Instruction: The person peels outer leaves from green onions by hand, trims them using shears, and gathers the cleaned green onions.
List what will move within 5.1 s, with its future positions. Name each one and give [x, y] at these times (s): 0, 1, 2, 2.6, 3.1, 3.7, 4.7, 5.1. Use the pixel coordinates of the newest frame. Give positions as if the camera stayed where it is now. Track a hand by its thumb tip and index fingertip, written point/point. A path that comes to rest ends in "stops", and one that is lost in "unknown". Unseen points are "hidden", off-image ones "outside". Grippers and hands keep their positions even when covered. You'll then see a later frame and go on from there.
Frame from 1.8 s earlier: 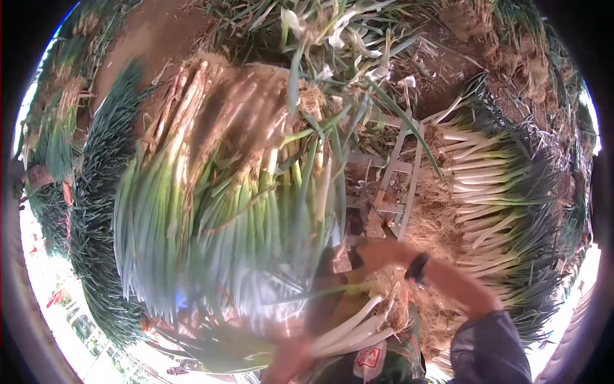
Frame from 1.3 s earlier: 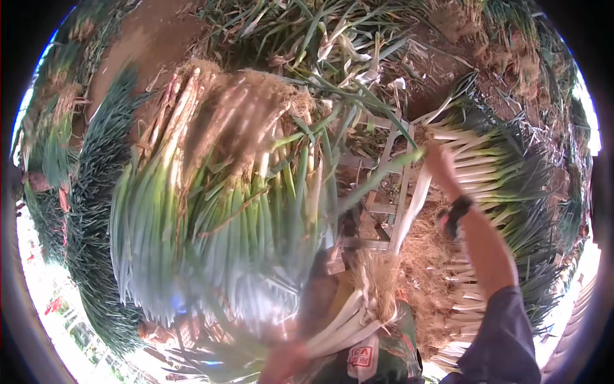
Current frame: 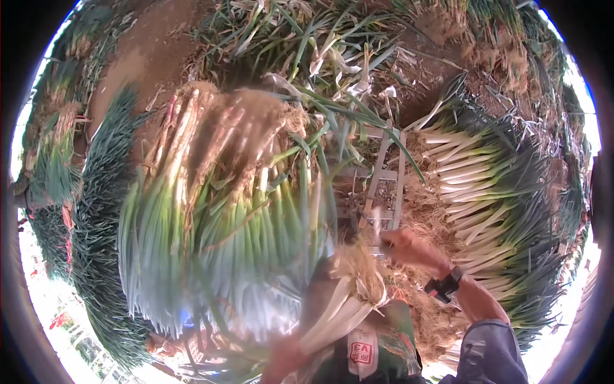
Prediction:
bunch of peeled green onions: [293, 350] [297, 351] [287, 343] [254, 325] [224, 320] [250, 320] [132, 371] outside
left hand: [312, 354]/[302, 338] [311, 353]/[303, 339] [306, 351]/[290, 333] [268, 341]/[261, 326] [244, 326]/[235, 305] [271, 332]/[262, 311] [85, 371]/[62, 278] outside
right hand: [380, 248]/[389, 251] [362, 291]/[370, 286] [366, 289]/[362, 276] [424, 163]/[421, 168] [306, 223]/[301, 211] [310, 136]/[310, 137] [264, 298]/[231, 242] [327, 215]/[319, 214]

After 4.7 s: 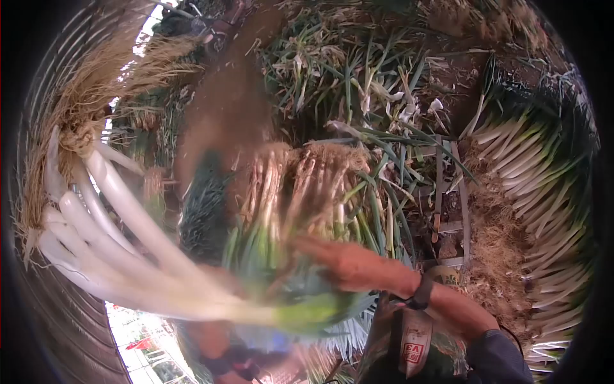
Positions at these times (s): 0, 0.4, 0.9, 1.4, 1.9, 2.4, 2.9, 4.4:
bunch of peeled green onions: [225, 307] [221, 340] [223, 364] [236, 375] [243, 372] [166, 303] [265, 130] [388, 269]
left hand: [195, 301]/[197, 260] [243, 356]/[205, 311] [201, 357]/[209, 346] [200, 360]/[211, 355] [212, 355]/[223, 348] [122, 307]/[110, 272] [312, 139]/[300, 105] [401, 284]/[404, 273]
right hand: [318, 280]/[296, 245] [380, 231]/[374, 231] [297, 292]/[286, 270] [373, 212]/[364, 204] [307, 302]/[298, 294] [422, 243]/[423, 235] [421, 273]/[415, 257] [417, 326]/[421, 288]

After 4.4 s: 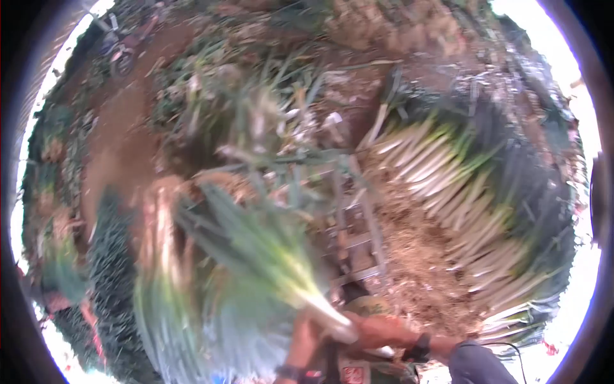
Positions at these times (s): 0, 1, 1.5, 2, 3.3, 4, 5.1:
bunch of peeled green onions: [302, 293] [474, 151] [452, 156] stops
metal shears: hidden hidden hidden hidden [322, 279] [330, 247] [348, 259]
clump of loose onion leaves: hidden hidden hidden hidden [262, 209] [267, 206] [240, 219]
left hand: [316, 316]/[317, 303] [488, 215]/[478, 180] [352, 287]/[341, 277] [308, 324]/[300, 316] [315, 282]/[318, 281] [269, 226]/[251, 212] [247, 190]/[246, 194]
right hand: [347, 353]/[339, 315] [492, 199]/[495, 188] [420, 248]/[421, 245] [376, 264]/[376, 267] [336, 282]/[335, 272] [337, 262]/[336, 253] [360, 278]/[361, 276]

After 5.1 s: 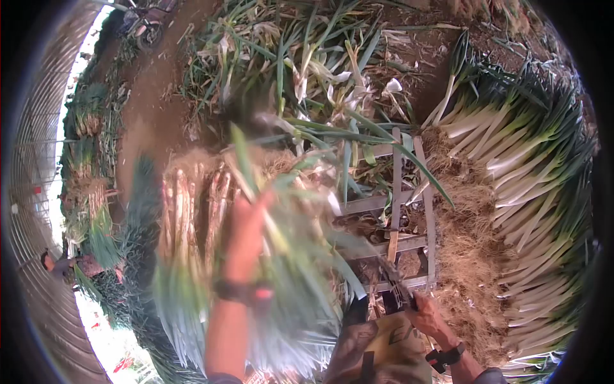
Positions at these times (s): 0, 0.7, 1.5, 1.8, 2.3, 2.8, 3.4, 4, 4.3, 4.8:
metal shears: [396, 283] [357, 281] [307, 304] [276, 326] [285, 316] [313, 312] [339, 325] [333, 306] [332, 290] [323, 247]
clump of loose onion leaves: [267, 216] [326, 139] [326, 139] [326, 139] [326, 139] [326, 139] [326, 139] [326, 139] [326, 139] hidden
green onion with roots: hidden hidden hidden [247, 266] [244, 262] [267, 268] [303, 275] [306, 277] [302, 279] [301, 278]
left hand: [265, 194]/[268, 194] [354, 283]/[361, 278] [240, 310]/[239, 307] [231, 318]/[225, 314] [240, 278]/[227, 269] [270, 284]/[263, 279] [312, 285]/[297, 274] [313, 286]/[304, 274] stops
right hand: [404, 312]/[405, 307] [373, 317]/[375, 296] [312, 338]/[311, 307] [285, 355]/[287, 336] [295, 338]/[295, 305] [313, 340]/[326, 303] [346, 354]/[348, 322] [341, 334]/[349, 302] [336, 309]/[342, 280] [332, 265]/[339, 244]

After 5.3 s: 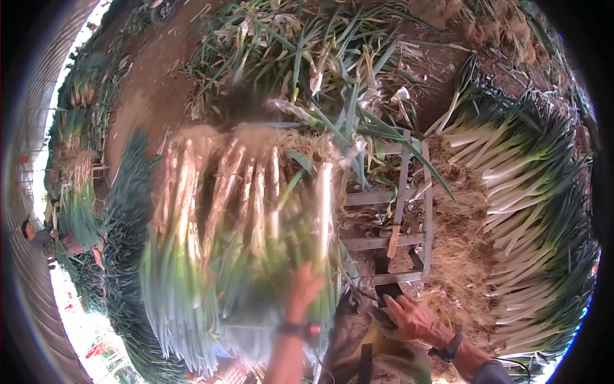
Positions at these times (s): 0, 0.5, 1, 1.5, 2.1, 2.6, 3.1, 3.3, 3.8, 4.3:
metal shears: [375, 307] [380, 283] [340, 302] [312, 267] [322, 276] [325, 260] [313, 237] [308, 230] [335, 273] [348, 281]
green onion with roots: [321, 261] [337, 277] [317, 268] stops
green onion with roots: hidden [275, 244] [275, 244] [274, 248] [286, 247] [292, 251] [286, 247] [286, 247] [288, 253] [307, 269]
left hand: [323, 275]/[318, 267] [342, 288]/[334, 277] [325, 289]/[316, 279] [284, 258]/[271, 250] [296, 259]/[282, 254] [297, 268]/[296, 260] [293, 264]/[300, 258] [292, 266]/[300, 257] [293, 272]/[296, 264] [316, 286]/[308, 271]
right hand: [385, 327]/[388, 296] [388, 307]/[394, 273] [352, 321]/[348, 287] [326, 288]/[324, 254] [338, 298]/[335, 264] [339, 280]/[338, 246] [325, 255]/[326, 225] [316, 245]/[321, 218] [346, 288]/[347, 258] [361, 303]/[359, 267]

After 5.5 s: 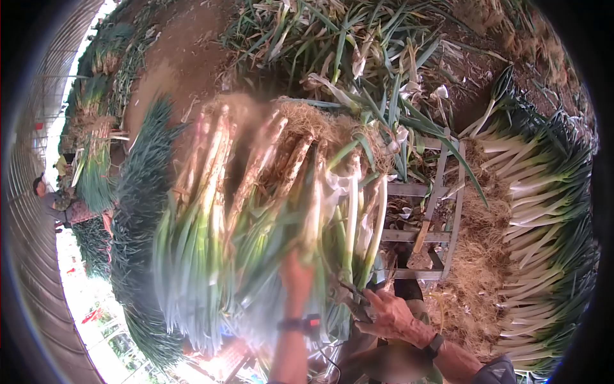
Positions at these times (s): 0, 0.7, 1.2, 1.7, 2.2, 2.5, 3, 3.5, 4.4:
metal shears: [354, 301] [357, 279] [350, 248] [344, 208] [366, 284] [370, 275] [377, 260] [335, 289] [328, 243]
green onion with roots: [307, 250] [313, 248] [311, 247] [311, 249] [318, 248] [320, 260] [349, 279] [334, 273] [334, 273]
left hand: [309, 263]/[296, 248] [316, 259]/[305, 248] [304, 258]/[298, 250] [322, 258]/[311, 247] [322, 260]/[313, 242] [321, 276]/[314, 260] [350, 297]/[345, 282] [287, 260]/[277, 251] [276, 238]/[269, 227]
right hand: [362, 327]/[359, 299] [364, 308]/[370, 273] [359, 270]/[364, 238] [349, 221]/[360, 204] [373, 310]/[377, 274] [377, 300]/[384, 262] [383, 286]/[390, 246] [349, 309]/[348, 276] [332, 261]/[342, 234]

